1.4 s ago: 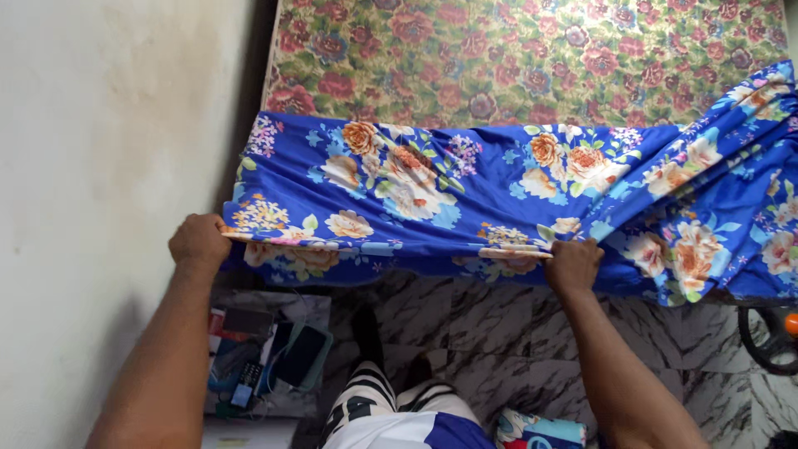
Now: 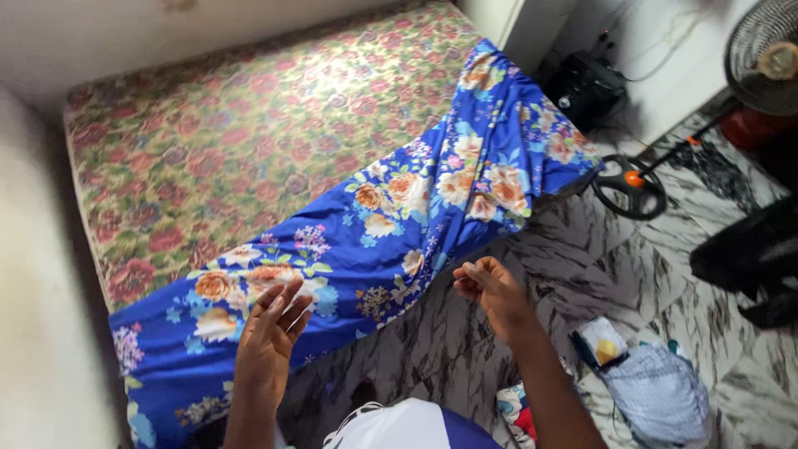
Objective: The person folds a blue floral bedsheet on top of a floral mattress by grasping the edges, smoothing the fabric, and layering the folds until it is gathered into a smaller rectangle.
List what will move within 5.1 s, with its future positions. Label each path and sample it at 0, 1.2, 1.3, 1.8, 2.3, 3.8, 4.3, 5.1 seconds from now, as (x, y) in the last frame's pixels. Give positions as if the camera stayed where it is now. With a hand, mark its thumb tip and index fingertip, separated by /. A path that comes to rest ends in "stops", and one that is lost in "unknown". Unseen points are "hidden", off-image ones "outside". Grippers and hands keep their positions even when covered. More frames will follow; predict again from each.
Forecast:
blue floral bedsheet: (368, 237) (368, 237) (368, 237) (368, 237) (368, 237) (368, 237) (443, 117) (484, 79)
left hand: (278, 303)/(282, 288) (531, 149)/(536, 147) (558, 140)/(561, 138) (620, 94)/(620, 93) (617, 7)/(615, 11) (465, 87)/(460, 92) (463, 92)/(460, 97) (479, 85)/(482, 95)
right hand: (471, 265)/(475, 272) (681, 178)/(671, 187) (704, 171)/(693, 180) (754, 109)/(744, 119) (720, 19)/(715, 30) (482, 57)/(479, 54) (463, 64)/(456, 65) (552, 28)/(547, 24)

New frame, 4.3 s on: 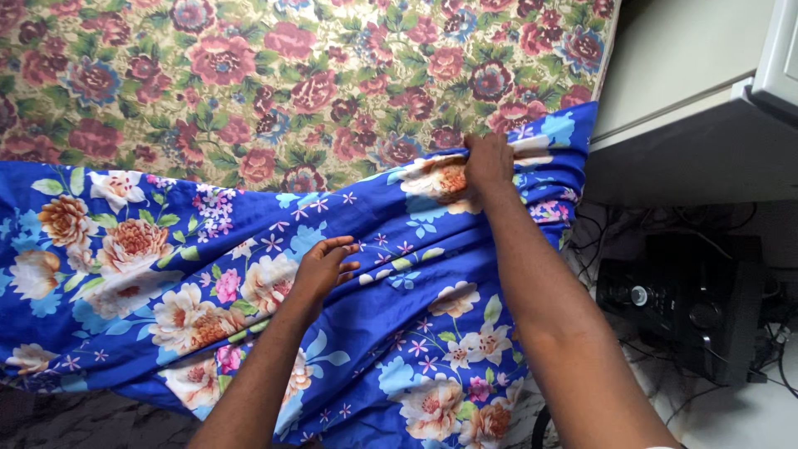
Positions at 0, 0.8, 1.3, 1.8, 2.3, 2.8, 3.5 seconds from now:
blue floral bedsheet: (231, 287) (215, 387) (225, 404) outside outside outside outside
left hand: (347, 250)/(351, 243) (355, 284)/(376, 282) (369, 374)/(378, 358) (322, 435)/(340, 417) outside/(263, 422) outside outside
right hand: (476, 154)/(466, 141) (563, 382)/(562, 364) (558, 441)/(556, 428) outside outside outside outside

